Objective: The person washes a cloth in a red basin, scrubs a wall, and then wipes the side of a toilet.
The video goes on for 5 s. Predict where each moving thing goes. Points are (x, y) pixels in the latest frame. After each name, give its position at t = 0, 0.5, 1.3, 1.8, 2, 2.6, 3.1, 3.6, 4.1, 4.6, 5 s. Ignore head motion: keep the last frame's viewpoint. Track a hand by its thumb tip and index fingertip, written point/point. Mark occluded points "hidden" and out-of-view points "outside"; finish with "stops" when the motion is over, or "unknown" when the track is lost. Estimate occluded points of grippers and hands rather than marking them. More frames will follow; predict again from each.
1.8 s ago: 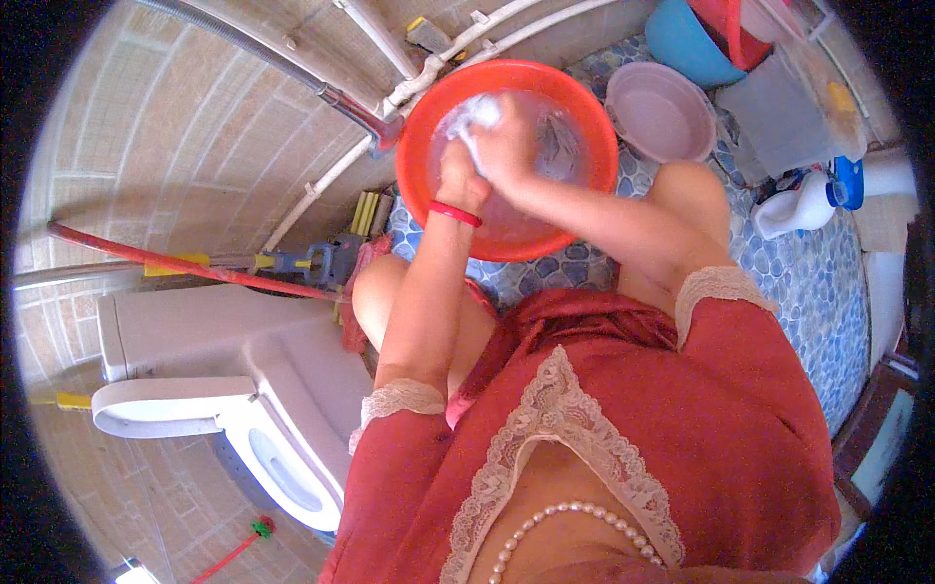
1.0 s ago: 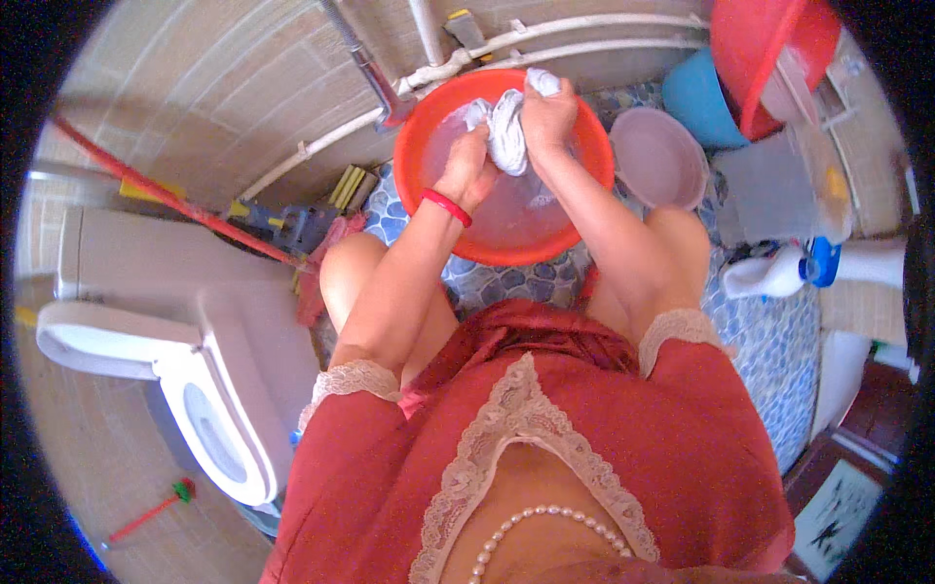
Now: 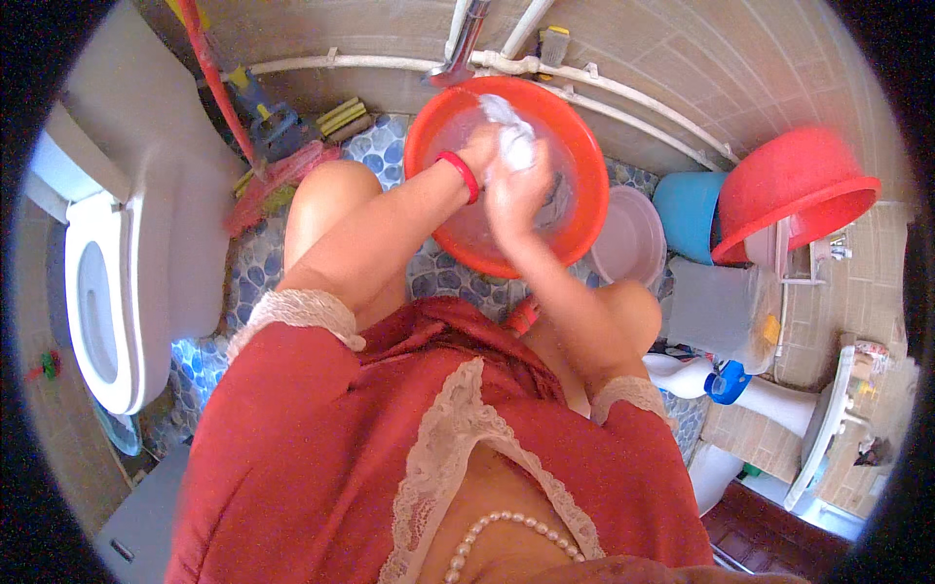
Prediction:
white cloth: (511, 137) (553, 158) (519, 136) (552, 119) (569, 130) (527, 105) (565, 139) (556, 150) (543, 143) (490, 145) (492, 140)
left hand: (516, 131)/(531, 130) (545, 142)/(561, 144) (538, 140)/(547, 144) (553, 119)/(564, 101) (559, 133)/(577, 117) (521, 69)/(521, 45) (525, 107)/(549, 128) (545, 142)/(556, 140) (524, 136)/(529, 140) (477, 136)/(455, 134) (479, 141)/(484, 143)
right hand: (514, 149)/(529, 142) (556, 130)/(578, 125) (527, 138)/(531, 146) (586, 101)/(550, 98) (596, 103)/(554, 101) (548, 143)/(513, 127) (563, 144)/(570, 116) (560, 130)/(567, 127) (561, 137)/(580, 140) (485, 185)/(481, 152) (516, 159)/(522, 141)

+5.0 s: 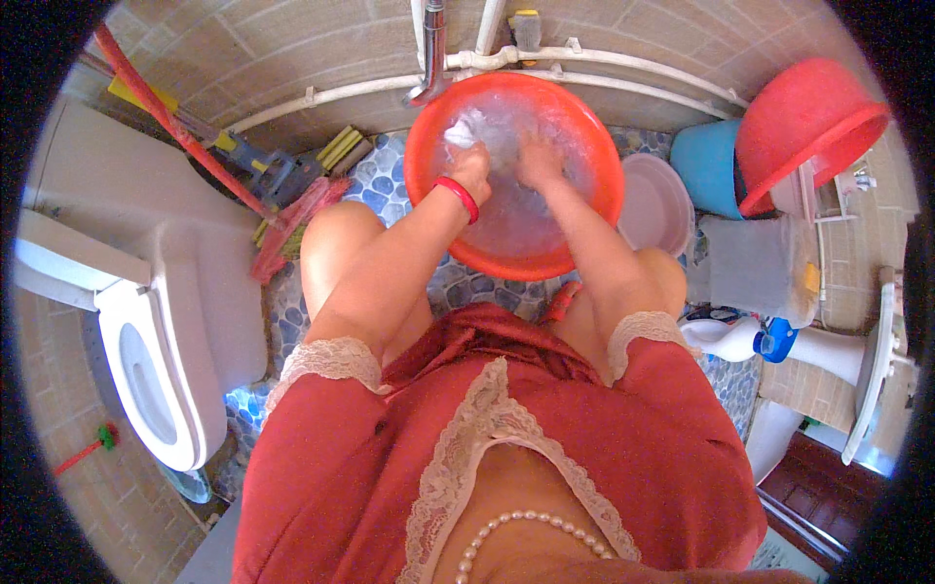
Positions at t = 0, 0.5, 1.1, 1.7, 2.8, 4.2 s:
white cloth: (489, 137) (488, 151) (511, 141) (504, 166) (513, 126) (503, 157)
gray cloth: (574, 175) (574, 175) (574, 175) (574, 175) (574, 175) (532, 157)
left hand: (476, 141)/(482, 141) (469, 115)/(498, 119) (493, 123)/(508, 121) (478, 140)/(493, 140) (478, 106)/(493, 97) (522, 133)/(542, 133)
right hand: (518, 151)/(519, 131) (467, 157)/(470, 143) (515, 107)/(527, 118) (510, 168)/(512, 147) (547, 117)/(565, 116) (550, 135)/(548, 130)

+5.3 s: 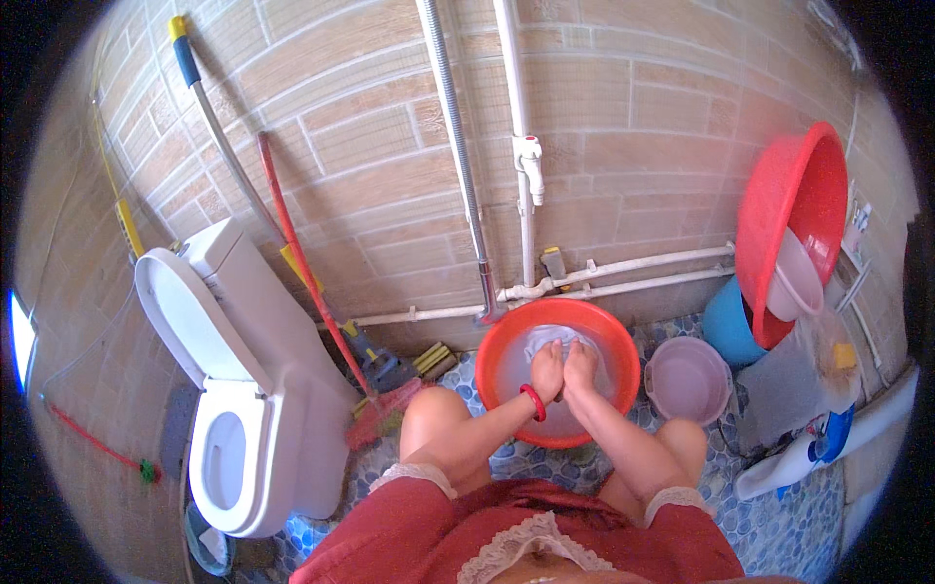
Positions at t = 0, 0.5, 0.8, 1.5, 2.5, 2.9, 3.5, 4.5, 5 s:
gray cloth: (565, 358) (562, 331) (523, 347) hidden hidden (350, 176) (381, 61) outside (634, 114)
left hand: (556, 338)/(558, 345) (522, 326)/(509, 322) (520, 317)/(549, 312) outside outside (370, 174)/(342, 166) (401, 6)/outside outside (620, 146)/(628, 124)
right hand: (578, 334)/(568, 350) (587, 288)/(589, 302) (535, 330)/(532, 311) (540, 317)/(538, 316) (566, 314)/(561, 322) (556, 308)/(551, 315) (564, 326)/(566, 327) (565, 323)/(569, 326) (578, 325)/(583, 328)

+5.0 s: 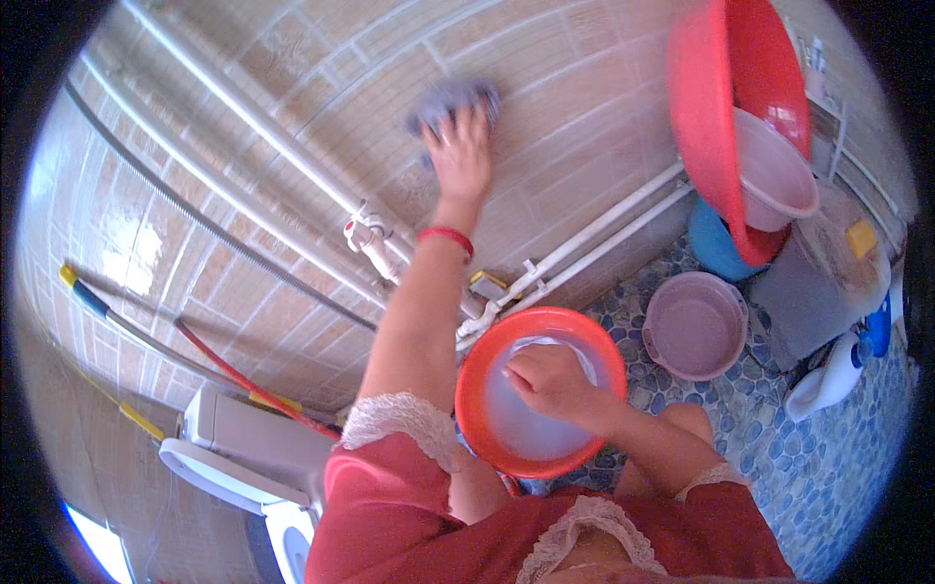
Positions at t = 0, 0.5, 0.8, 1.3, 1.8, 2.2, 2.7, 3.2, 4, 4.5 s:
gray cloth: (453, 108) outside (572, 44) (517, 197) (592, 122) (493, 233) (474, 146) (145, 303) (217, 116) (354, 236)
left hand: (483, 133)/(478, 104) outside (585, 6)/outside (511, 214)/(521, 197) (584, 127)/(594, 106) (479, 248)/(487, 225) (477, 183)/(475, 154) (156, 271)/(142, 273) (248, 123)/(245, 115) (356, 230)/(357, 215)
right hand: (510, 374)/(518, 372) (519, 361)/(531, 361) (540, 337)/(544, 334) (529, 325)/(535, 332) (549, 309)/(549, 323) (541, 315)/(537, 326) (549, 313)/(546, 326) (536, 315)/(533, 332) (533, 331)/(529, 346) (534, 319)/(530, 333)

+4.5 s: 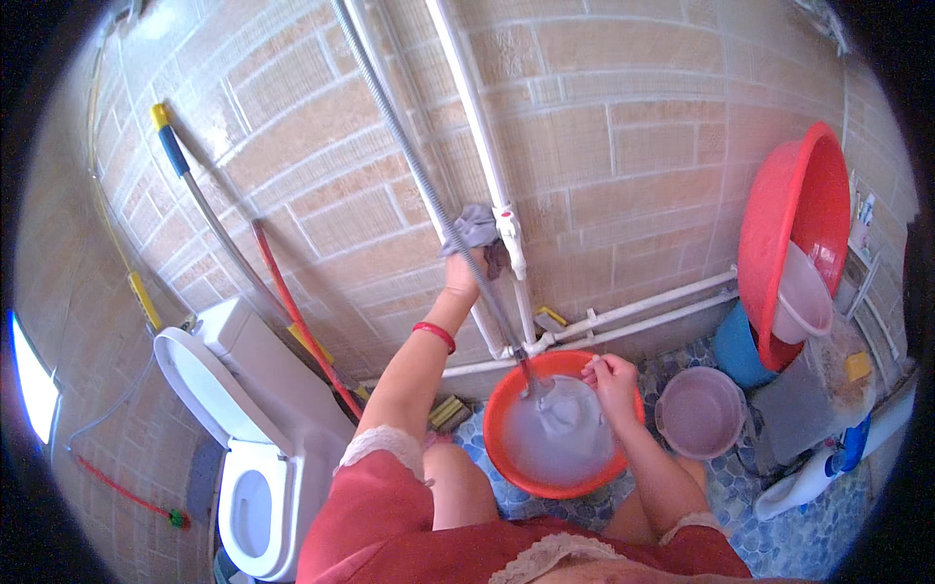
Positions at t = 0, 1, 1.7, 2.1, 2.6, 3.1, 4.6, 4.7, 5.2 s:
gray cloth: (473, 232) (487, 89) hidden hidden (427, 265) hidden (512, 312) (511, 333) (487, 341)
left hand: (478, 228)/(483, 216) (498, 97)/(471, 65) outside (420, 125)/(384, 107) (426, 250)/(415, 240) unknown
right hand: (595, 357)/(587, 368) (601, 364)/(589, 377) (589, 370)/(580, 383) (588, 372)/(577, 382) (595, 361)/(586, 370) (584, 374)/(576, 384) (592, 383)/(582, 392) (595, 380)/(586, 390) (578, 368)/(570, 372)

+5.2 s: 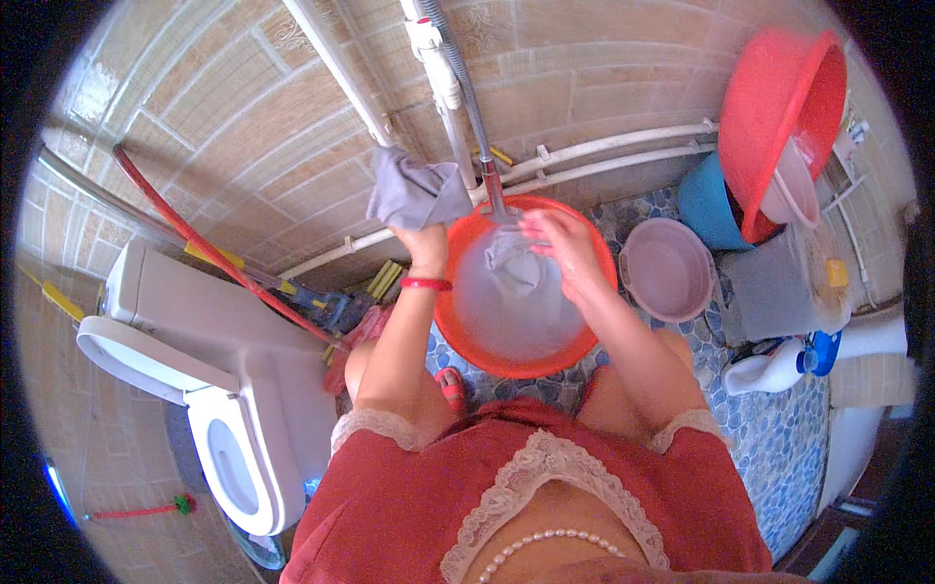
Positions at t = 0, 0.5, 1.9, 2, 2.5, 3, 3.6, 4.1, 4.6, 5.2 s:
gray cloth: (415, 191) (567, 186) (639, 72) (572, 67) (663, 81) (589, 105) (587, 98) (507, 114) outside (220, 163)
left hand: (440, 190)/(415, 175) (520, 220)/(530, 204) (439, 195)/(442, 185) (448, 194)/(451, 185) (440, 192)/(441, 182) (432, 192)/(434, 184) (433, 193)/(436, 185) (422, 199)/(424, 186) (414, 202)/(413, 188) (441, 187)/(442, 175)
right hand: (538, 217)/(527, 222) (601, 156)/(604, 150) (616, 67)/(644, 67) (549, 77)/(575, 62) (637, 85)/(660, 93) (598, 103)/(622, 100) (586, 100)/(611, 87) (511, 118)/(496, 98) outside (230, 154)/(216, 140)

